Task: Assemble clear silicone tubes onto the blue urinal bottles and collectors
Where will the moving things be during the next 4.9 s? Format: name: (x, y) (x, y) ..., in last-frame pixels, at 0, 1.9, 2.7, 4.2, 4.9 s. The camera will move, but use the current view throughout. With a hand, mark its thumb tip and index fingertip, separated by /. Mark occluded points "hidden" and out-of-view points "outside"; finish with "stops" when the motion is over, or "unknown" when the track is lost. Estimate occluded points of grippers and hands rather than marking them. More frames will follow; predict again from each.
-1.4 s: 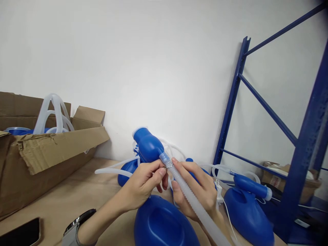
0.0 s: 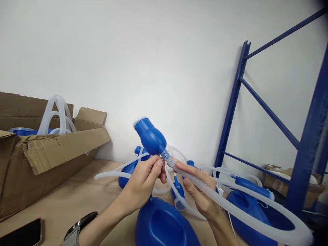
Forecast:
blue urinal bottle: (165, 224) (177, 229) (182, 194) (183, 180) (210, 169)
blue collector cup: (151, 137) hidden (151, 133) (166, 150) (224, 140)
clear silicone tube: (241, 215) hidden (177, 212) (188, 210) (189, 217)
right hand: (182, 177)/(173, 164) (184, 220)/(164, 201) (178, 176)/(175, 164) (182, 168)/(181, 164) (221, 158)/(232, 154)

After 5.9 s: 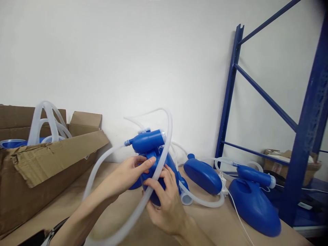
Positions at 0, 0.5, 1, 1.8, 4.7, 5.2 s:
blue urinal bottle: (156, 178) (147, 167) (100, 173) (97, 180) (103, 176) (103, 176)
blue collector cup: (147, 141) (142, 137) (117, 142) (124, 159) (119, 155) (119, 155)
clear silicone tube: (141, 208) (94, 165) (51, 193) (57, 188) (102, 200) (102, 200)
blue urinal bottle: (202, 176) (202, 176) (202, 176) (202, 176) hidden (206, 198)
blue collector cup: (184, 190) (184, 190) (184, 190) hidden (80, 107) (63, 107)
clear silicone tube: (205, 203) (205, 203) (205, 203) hidden (154, 174) (133, 180)
left hand: (156, 158)/(153, 166) (149, 153)/(141, 148) (117, 153)/(112, 152) (111, 181)/(115, 156) (80, 116)/(104, 122) (49, 110)/(83, 116)
right hand: (151, 190)/(143, 182) (124, 199)/(122, 188) (180, 179)/(176, 171) unknown

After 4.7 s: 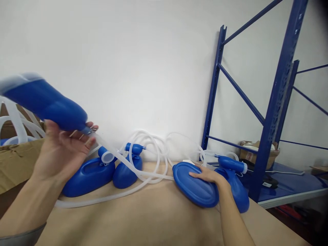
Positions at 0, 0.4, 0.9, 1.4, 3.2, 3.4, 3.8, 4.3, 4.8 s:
blue urinal bottle: hidden (191, 188) (186, 195) (176, 210) (161, 215) (161, 216) (165, 215) (170, 209) (172, 211)
blue collector cup: (49, 103) (27, 102) (55, 102) (102, 126) (130, 201) stops
clear silicone tube: (136, 171) (114, 179) (90, 188) outside (156, 219) (156, 219) (155, 220) (162, 217) (164, 217)
white bottle neck ring: hidden hidden hidden hidden (132, 191) (131, 195) (135, 189) (142, 183) (142, 183)
left hand: (49, 113)/(83, 119) (4, 106)/(55, 113) (41, 110)/(80, 119) (89, 124)/(92, 132) (128, 190)/(140, 176) (142, 179)/(138, 187) (149, 170)/(145, 180) (137, 161)/(137, 173) (121, 167)/(112, 172)

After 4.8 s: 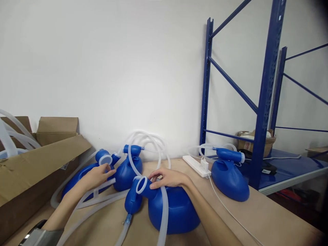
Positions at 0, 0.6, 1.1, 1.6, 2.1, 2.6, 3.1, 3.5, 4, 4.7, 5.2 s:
left hand: (119, 170)/(111, 175) (150, 190)/(143, 188) (151, 190)/(141, 191) (150, 190)/(140, 189) (153, 187)/(142, 188) (152, 181)/(143, 188) (152, 185)/(142, 187) (150, 188)/(143, 186) (148, 187)/(144, 186) (141, 199)/(142, 190) (139, 198)/(142, 193)

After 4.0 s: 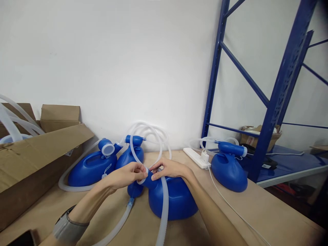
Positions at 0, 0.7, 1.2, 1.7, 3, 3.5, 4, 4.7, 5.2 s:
left hand: (149, 175)/(146, 174) (142, 186)/(143, 178) (141, 185)/(143, 180) (138, 187)/(142, 182) (139, 187)/(143, 181) (142, 182)/(142, 182) (145, 189)/(144, 181) (140, 190)/(144, 181) (140, 191)/(143, 181)
right hand: (151, 181)/(145, 172) (151, 182)/(145, 171) (151, 182)/(146, 172) (150, 182)/(146, 173) (146, 185)/(150, 180) (146, 188)/(151, 181) (146, 190)/(152, 182) (148, 188)/(152, 183) (145, 190)/(151, 182)

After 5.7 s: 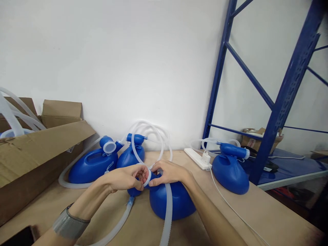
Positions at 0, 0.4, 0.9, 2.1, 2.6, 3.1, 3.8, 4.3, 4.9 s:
blue urinal bottle: (173, 197) (173, 198) (173, 198) (173, 197) (172, 197) (181, 194) (190, 198) stops
blue collector cup: (135, 191) (135, 191) (135, 191) (135, 191) (135, 191) (145, 181) (151, 149) (149, 146) (139, 155)
clear silicone tube: (169, 208) (169, 208) (169, 208) (169, 208) (169, 208) (169, 208) (123, 221) (138, 212) (158, 223)
translucent round lid: hidden hidden hidden hidden hidden hidden (151, 130) (146, 129) (131, 137)
white bottle neck ring: (147, 178) (147, 178) (147, 178) (147, 178) (152, 174) (155, 171) hidden hidden hidden
right hand: (148, 188)/(154, 183) (149, 186)/(151, 183) (149, 187)/(155, 183) (149, 184)/(151, 182) (149, 187)/(149, 183) (159, 181)/(154, 167) (147, 159)/(159, 129) (141, 159)/(158, 125) (136, 167)/(144, 130)

